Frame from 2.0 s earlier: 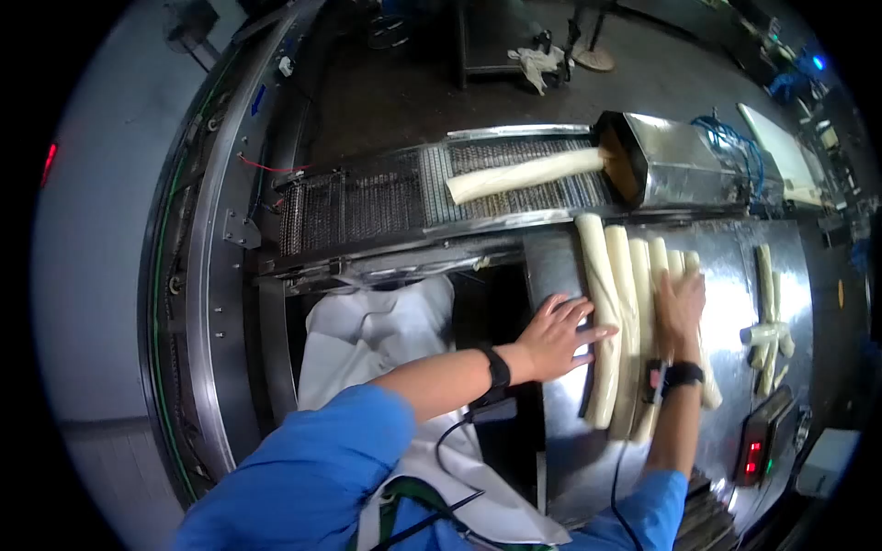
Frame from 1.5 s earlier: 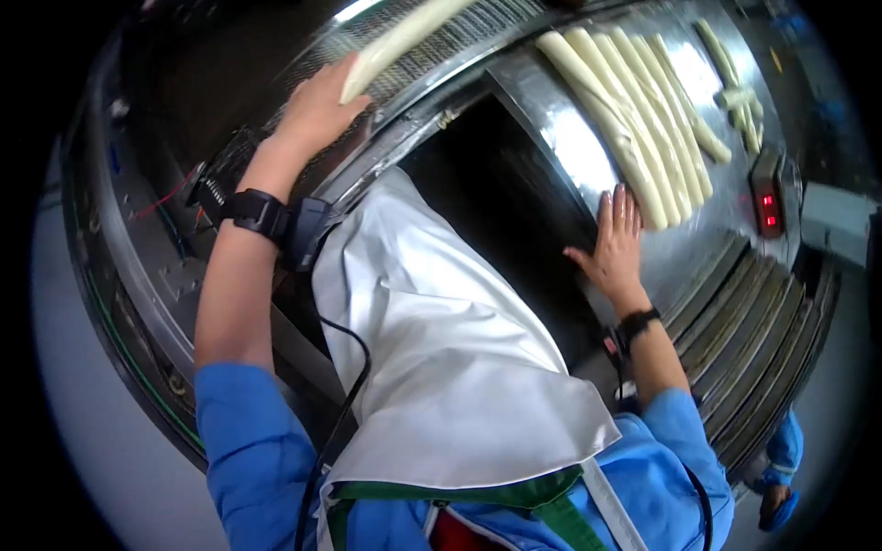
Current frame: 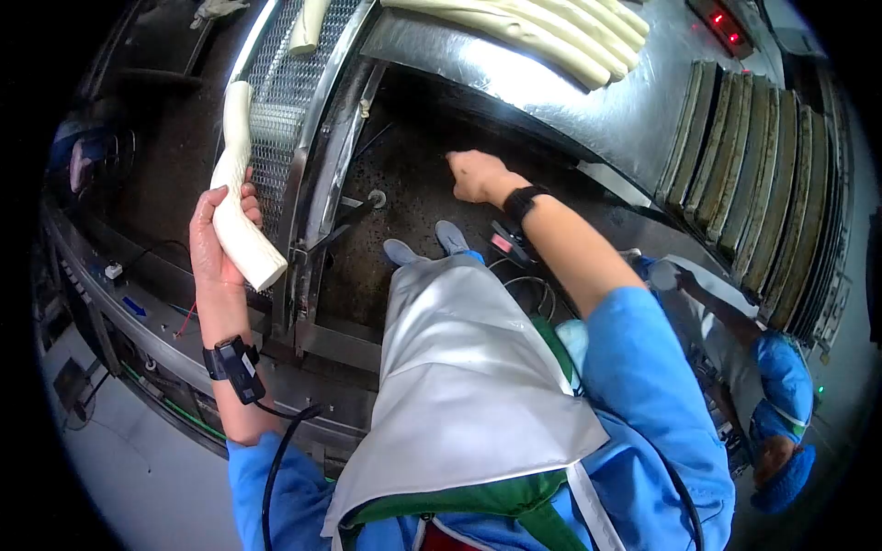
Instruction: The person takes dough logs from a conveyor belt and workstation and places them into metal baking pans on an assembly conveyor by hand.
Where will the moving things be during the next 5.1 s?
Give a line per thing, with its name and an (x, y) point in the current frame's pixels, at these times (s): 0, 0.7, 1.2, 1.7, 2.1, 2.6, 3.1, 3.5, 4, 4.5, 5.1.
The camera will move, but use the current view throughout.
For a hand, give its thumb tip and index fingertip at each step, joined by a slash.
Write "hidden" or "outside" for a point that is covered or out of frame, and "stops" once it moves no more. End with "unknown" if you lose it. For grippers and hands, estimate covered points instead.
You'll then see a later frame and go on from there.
dough log: (232, 182) (131, 204) (234, 107) (228, 113) (211, 146) (187, 305) outside (199, 504) (245, 505) stops
dough log: (309, 25) (309, 25) (309, 25) (271, 89) (254, 122) (199, 247) (143, 518) (186, 485) (195, 481) (193, 484) (210, 492)
bunch of three dough logs: (531, 28) (531, 28) (531, 28) (531, 28) (476, 5) (472, 12) (90, 445) (132, 465) (164, 473) stops
dough log: hidden hidden hidden outside outside outside outside outside outside (302, 86) outside
left hand: (226, 185)/(251, 168) (137, 196)/(154, 168) (258, 136)/(243, 116) (264, 187)/(249, 171) (260, 210)/(240, 201) (195, 293)/(211, 261) (139, 495)/(133, 473) (179, 446)/(182, 433) (190, 437)/(203, 434) (189, 426)/(201, 427) (196, 451)/(196, 451)
right hand: (464, 185)/(458, 172) (513, 94)/(511, 56) (536, 54)/(540, 0) (527, 54)/(533, 6) (540, 85)/(521, 39) (522, 84)/(525, 59) unknown

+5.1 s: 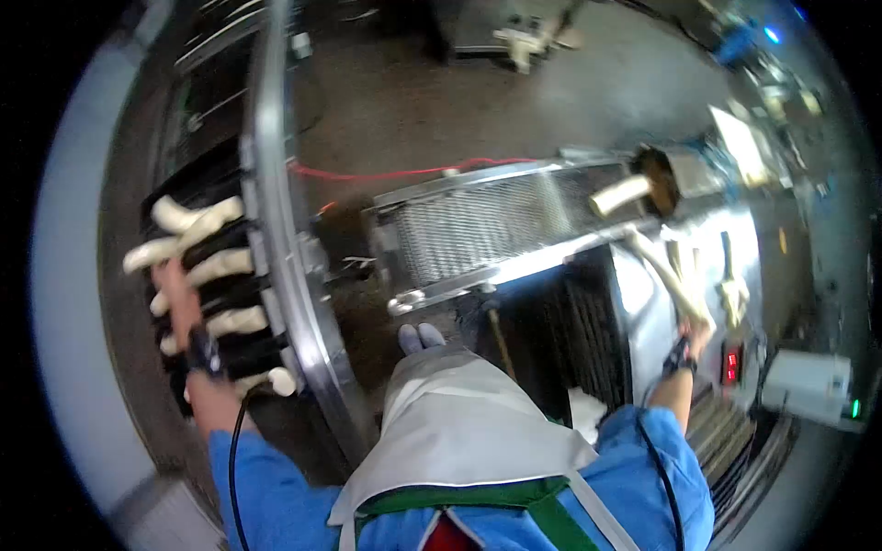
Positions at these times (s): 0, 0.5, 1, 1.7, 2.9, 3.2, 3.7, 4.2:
dough log: (245, 386) (245, 386) (245, 386) (245, 386) (252, 524) hidden hidden hidden
bunch of three dough logs: (190, 240) (202, 267) (209, 296) (239, 366) (272, 463) (264, 465) (259, 486) hidden
dough log: (671, 280) (653, 281) (653, 281) hidden hidden hidden hidden hidden
dough log: (620, 194) (620, 194) (567, 188) (531, 200) (489, 165) (613, 217) (634, 287) (634, 287)
dough log: hidden hidden hidden hidden (556, 195) (556, 195) (556, 195) (523, 189)
left hand: (181, 255)/(167, 250) (197, 243)/(197, 257) (210, 247)/(202, 237) (208, 363)/(196, 367) (272, 527)/(254, 528) (254, 420)/(229, 410) (289, 476)/(284, 475) (289, 504)/(284, 507)
right hand: (681, 316)/(690, 312) (585, 231)/(594, 214) (540, 209)/(539, 183) (491, 221)/(479, 199) (548, 155)/(549, 137) (660, 257)/(667, 255) (643, 335)/(639, 334) (525, 202)/(526, 176)

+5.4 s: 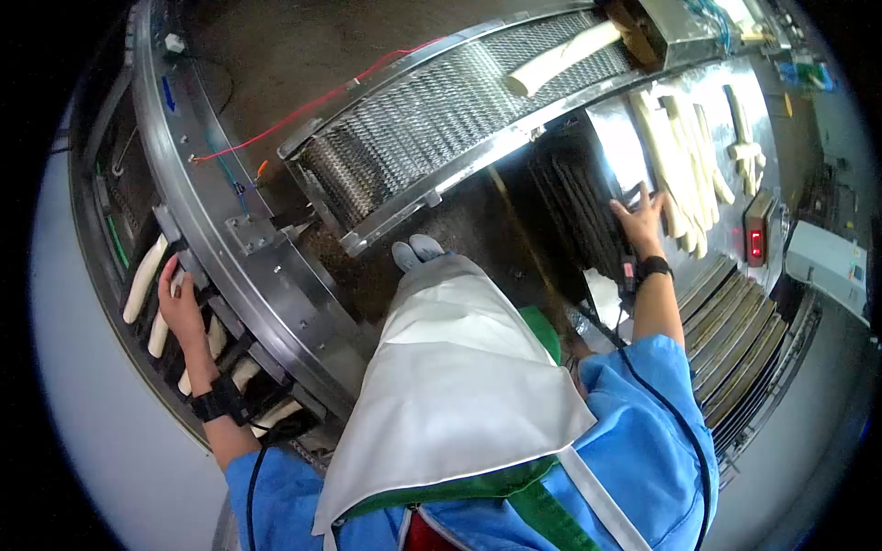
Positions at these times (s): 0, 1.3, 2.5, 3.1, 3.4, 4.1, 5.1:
dough log: (565, 58) (565, 58) (453, 117) (448, 152) (519, 77) (500, 27) outside
dough log: hidden (622, 82) (622, 82) (622, 82) (622, 82) (493, 61) (195, 473)
bunch of three dough logs: (673, 168) (673, 168) (673, 168) (673, 168) (673, 168) (680, 167) (139, 246)
left hand: (183, 274)/(173, 257) (428, 143)/(419, 105) (370, 203)/(358, 166) (318, 193)/(346, 188) (360, 104)/(370, 101) (427, 125)/(409, 99) (203, 473)/(190, 434)
right hand: (616, 203)/(648, 183) (621, 199)/(653, 166) (620, 200)/(651, 163) (621, 199)/(652, 163) (620, 198)/(653, 162) (678, 226)/(688, 187) (166, 369)/(131, 355)

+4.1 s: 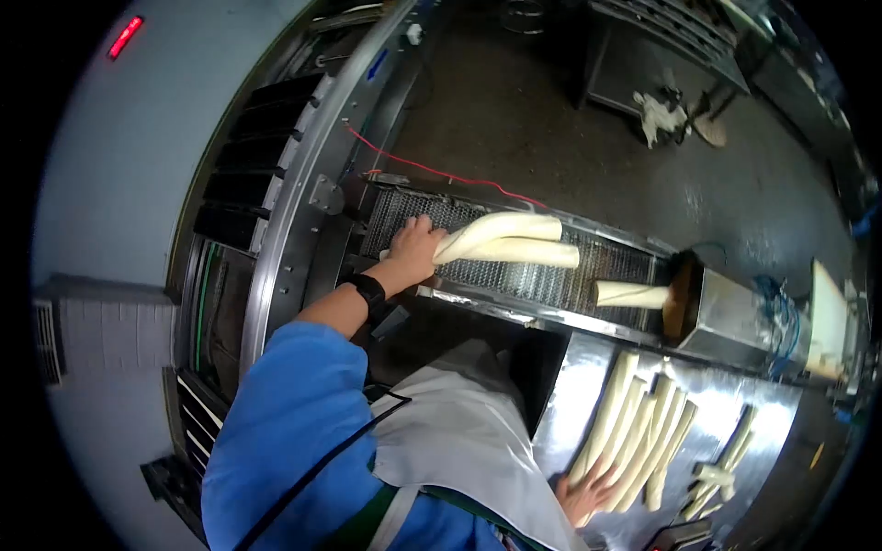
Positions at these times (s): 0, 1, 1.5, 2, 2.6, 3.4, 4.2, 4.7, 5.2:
dough log: (482, 230) (131, 315) (199, 311) (187, 344) (187, 344) (187, 344) (187, 344) (187, 344) hidden
dough log: (503, 251) (176, 262) (187, 325) (187, 325) (187, 325) (187, 325) (187, 325) (187, 325) hidden
bunch of three dough logs: (617, 438) (253, 163) (238, 213) (223, 243) (217, 266) (212, 298) (171, 354) (171, 354) hidden
dough log: (631, 295) (631, 295) (566, 255) (508, 224) (625, 250) hidden hidden hidden (637, 405)
dough log: hidden hidden hidden hidden (611, 264) (611, 264) (514, 221) (643, 262) (616, 404)
left hand: (437, 257)/(442, 233) (176, 266)/(189, 251) (232, 300)/(226, 307) (236, 253)/(220, 254) (238, 258)/(224, 269) (248, 291)/(239, 284) (232, 322)/(225, 316) (288, 200)/(285, 182) (394, 182)/(403, 164)
right hand: (566, 477)/(604, 457) (210, 228)/(205, 204) (370, 249)/(353, 230) (473, 251)/(473, 219) (624, 229)/(625, 231) (617, 280)/(631, 250) (510, 244)/(506, 216) (698, 289)/(703, 283) (584, 469)/(595, 470)

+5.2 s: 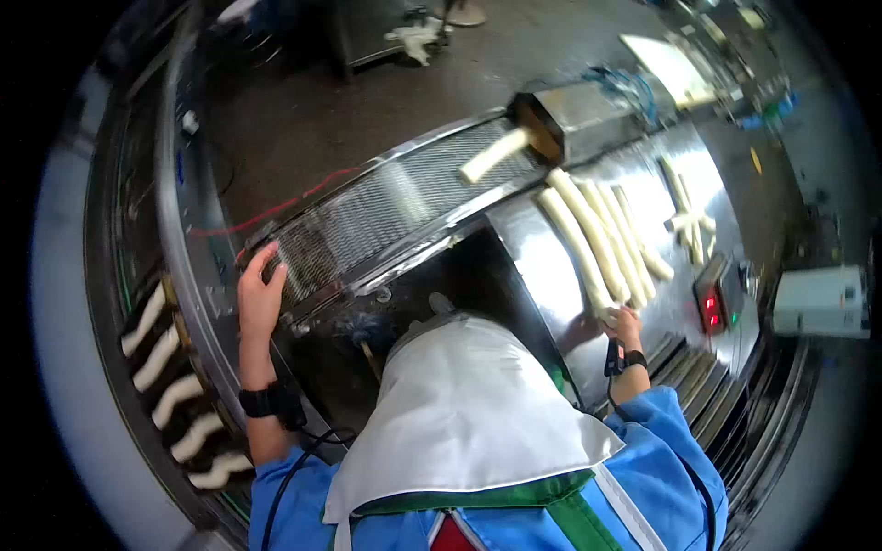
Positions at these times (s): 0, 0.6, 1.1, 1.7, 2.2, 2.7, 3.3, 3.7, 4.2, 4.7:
dough log: (593, 237) (582, 219) (583, 235) hidden hidden hidden hidden hidden hidden hidden
dough log: (496, 154) (496, 154) (475, 155) (437, 190) (407, 206) (549, 222) (558, 244) (555, 254) stops
dough log: hidden hidden hidden (520, 147) (520, 147) (520, 147) (520, 147) (475, 171) (456, 177) (410, 195)
left hand: (280, 263)/(273, 244) (437, 214)/(434, 195) (415, 200)/(414, 181) (420, 222)/(415, 194) (394, 240)/(387, 226) (573, 217)/(569, 225) (212, 203)/(208, 197) (147, 252)/(144, 238) (152, 314)/(145, 308) (166, 276)/(155, 266)
right hand: (612, 310)/(619, 303) (591, 265)/(589, 227) (598, 258)/(601, 239) (576, 237)/(597, 205) (587, 275)/(601, 227) (539, 227)/(548, 194) (548, 281)/(550, 247) (409, 212)/(391, 181) (380, 224)/(370, 208) (348, 236)/(342, 223)

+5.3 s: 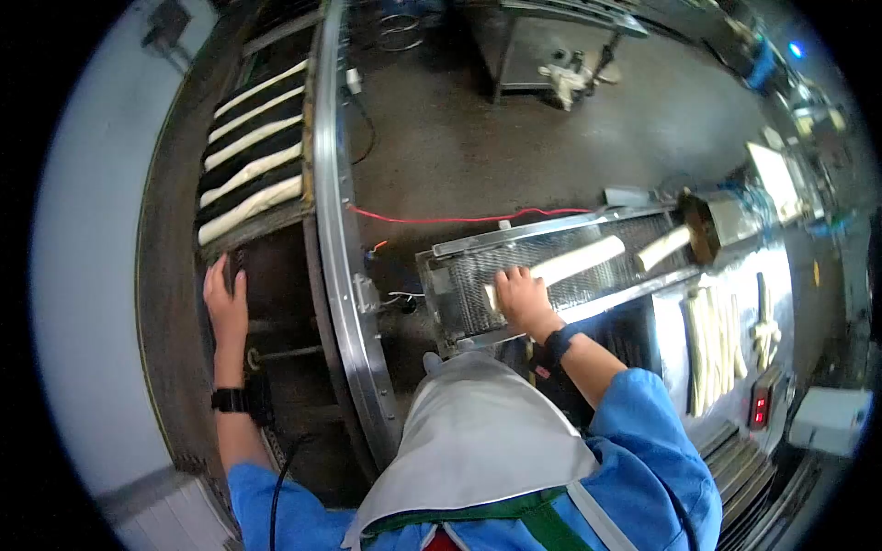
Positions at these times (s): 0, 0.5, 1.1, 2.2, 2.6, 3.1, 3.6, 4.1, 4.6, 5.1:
dough log: (558, 269) (678, 309) (689, 356) stops
dough log: (664, 247) (664, 247) (639, 253) (590, 261) (700, 245) (721, 343) (721, 343) (722, 336) (710, 324) (705, 338)
dough log: hidden hidden hidden (665, 252) (665, 252) (665, 252) (665, 252) (631, 252) (629, 280) (683, 358)
left hand: (238, 273)/(224, 256) (256, 219)/(244, 202) (287, 271)/(278, 267) (218, 385)/(213, 380) (199, 307)/(201, 302) (449, 221)/(441, 209) (725, 194)/(723, 176) (599, 276)/(604, 244) (628, 304)/(616, 286) (693, 383)/(683, 366)
right hand: (508, 299)/(506, 279) (687, 351)/(700, 351) (600, 274)/(626, 258) (557, 266)/(565, 250) (738, 266)/(733, 253) (689, 356)/(714, 337) (751, 267)/(763, 255) (710, 352)/(730, 350) (712, 359)/(724, 348) (716, 383)/(712, 375)

